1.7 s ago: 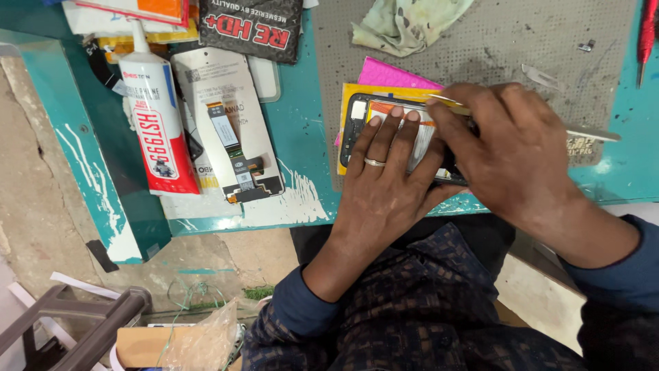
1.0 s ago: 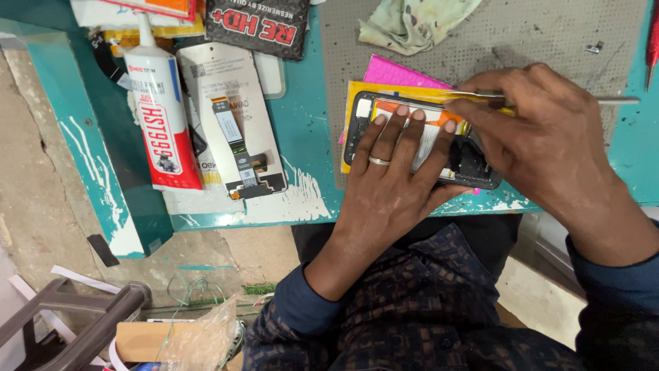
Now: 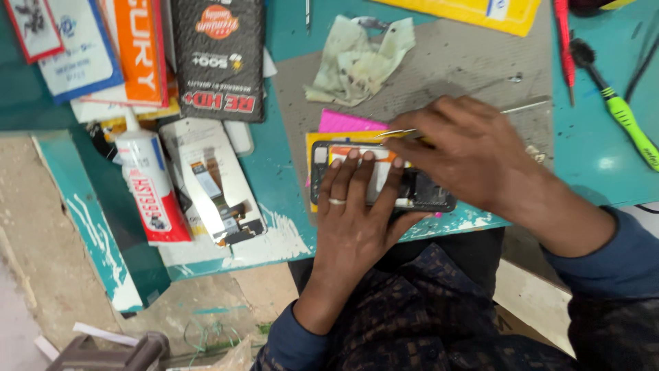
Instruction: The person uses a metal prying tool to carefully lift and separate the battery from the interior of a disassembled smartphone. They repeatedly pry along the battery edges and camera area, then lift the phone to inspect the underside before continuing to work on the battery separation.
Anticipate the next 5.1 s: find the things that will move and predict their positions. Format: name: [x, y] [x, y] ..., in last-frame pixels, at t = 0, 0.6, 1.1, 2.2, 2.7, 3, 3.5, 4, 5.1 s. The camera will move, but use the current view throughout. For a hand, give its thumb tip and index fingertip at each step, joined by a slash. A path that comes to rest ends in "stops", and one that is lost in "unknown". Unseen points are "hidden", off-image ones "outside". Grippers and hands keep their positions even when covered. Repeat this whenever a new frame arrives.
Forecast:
metal tweezers (prying tool): [463, 118] [466, 115] [459, 120] [463, 130] [468, 132] [469, 131] [462, 130] [465, 174] [509, 188]
left hand: [424, 214]/[396, 161] [426, 214]/[396, 160] [426, 216]/[397, 163] [429, 217]/[397, 164] [430, 217]/[398, 163] [429, 217]/[398, 163] [430, 217]/[398, 163] [379, 182]/[373, 161] [375, 149]/[378, 131]
right hand: [408, 161]/[392, 143] [408, 163]/[394, 145] [408, 158]/[388, 142] [411, 157]/[397, 143] [413, 157]/[396, 145] [412, 159]/[395, 146] [408, 155]/[392, 145] [444, 172]/[450, 157] [486, 179]/[493, 173]

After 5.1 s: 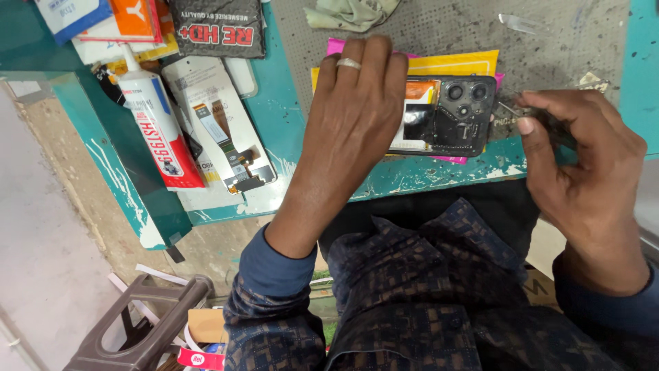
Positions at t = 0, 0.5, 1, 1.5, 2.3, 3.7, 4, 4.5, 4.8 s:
metal tweezers (prying tool): [551, 124] [559, 121] [568, 106] [574, 104] [517, 166] [497, 57] [479, 49] [454, 54] [464, 42]
left hand: [388, 82]/[390, 59] [378, 85]/[369, 79] [269, 150]/[242, 164] [242, 141]/[233, 139] [453, 181]/[449, 153] [416, 158]/[387, 95] stops
right hand: [522, 114]/[532, 106] [532, 112]/[542, 95] [549, 114]/[557, 95] [554, 108]/[558, 96] [497, 178]/[498, 146] [477, 89]/[453, 81] [430, 81]/[403, 73] [413, 89]/[387, 74] [414, 91]/[391, 77]

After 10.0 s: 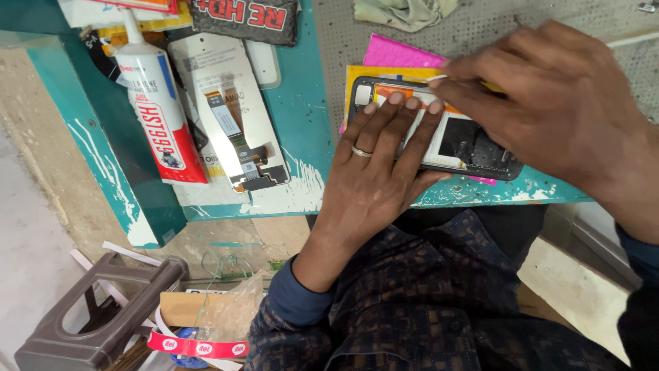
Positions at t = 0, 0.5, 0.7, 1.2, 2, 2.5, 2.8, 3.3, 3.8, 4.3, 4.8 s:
left hand: [450, 173]/[434, 105] [449, 173]/[434, 104] [449, 174]/[434, 105] [449, 172]/[433, 105] [422, 154]/[427, 105] [401, 104]/[417, 79] [409, 104]/[416, 83] [411, 95]/[415, 78] [375, 63]/[380, 51] [328, 30]/[303, 37] [286, 27]/[280, 21]
right hand: [460, 106]/[441, 87] [462, 107]/[445, 86] [459, 105]/[439, 85] [466, 110]/[444, 92] [495, 39]/[481, 26] [528, 30]/[513, 27] [518, 31]/[506, 33] [504, 43]/[502, 37] [519, 38]/[514, 42] [528, 45]/[522, 44] [525, 50]/[520, 47]

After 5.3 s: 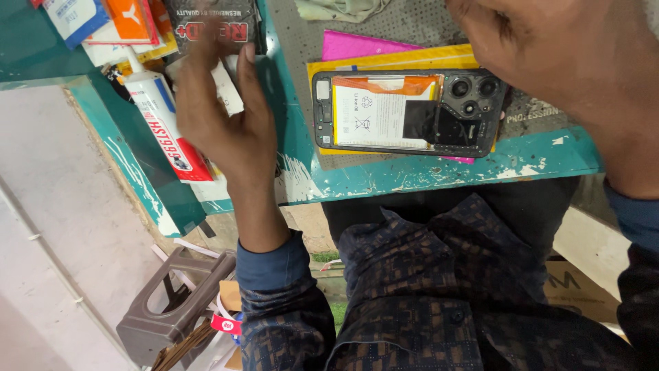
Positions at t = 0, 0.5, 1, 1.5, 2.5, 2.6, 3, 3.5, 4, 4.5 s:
metal tweezers (prying tool): hidden [452, 19] [467, 25] [458, 19] outside outside [448, 29] [418, 46] [412, 41] [414, 39]
left hand: [247, 46]/[227, 37] [383, 70]/[365, 32] [375, 48]/[356, 11] [328, 33]/[328, 7] [323, 88]/[294, 71] [364, 113]/[325, 77] [435, 156]/[397, 92] [437, 159]/[399, 93] [432, 157]/[398, 92] [431, 157]/[396, 91]
right hand: [481, 19]/[476, 12] [451, 34]/[442, 17] [429, 58]/[427, 16] [432, 41]/[428, 16] [452, 23]/[445, 11] [448, 29]/[440, 18] [414, 68]/[399, 65] [400, 81]/[376, 72] [397, 79]/[378, 67] [400, 73]/[374, 68]

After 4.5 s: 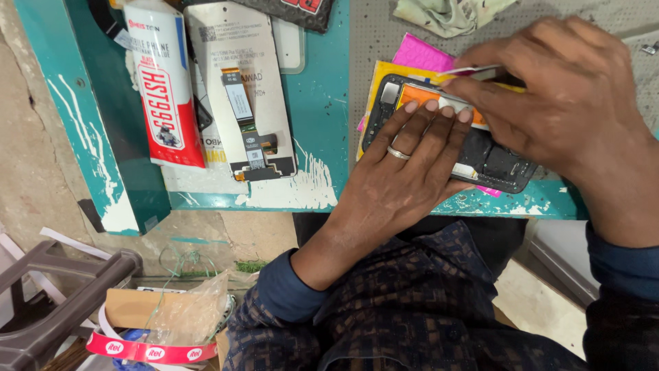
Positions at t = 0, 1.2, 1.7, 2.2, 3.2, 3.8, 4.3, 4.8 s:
metal tweezers (prying tool): [505, 71] [507, 75] [501, 75] [500, 74] [583, 43] hidden hidden hidden
opened black smartphone with exposed battery: [451, 133] [452, 133] [450, 134] [450, 134] [463, 135] [489, 134] stops
left hand: [470, 185]/[460, 115] [468, 183]/[461, 114] [470, 184]/[463, 116] [467, 182]/[461, 117] [470, 187]/[462, 112] [397, 97]/[394, 74] [371, 95]/[359, 90] [386, 155]/[374, 153]
right hand: [472, 98]/[452, 87] [467, 100]/[461, 87] [465, 103]/[460, 85] [465, 103]/[455, 88] [529, 72]/[517, 68] [557, 44]/[548, 29] [529, 80]/[522, 63] unknown

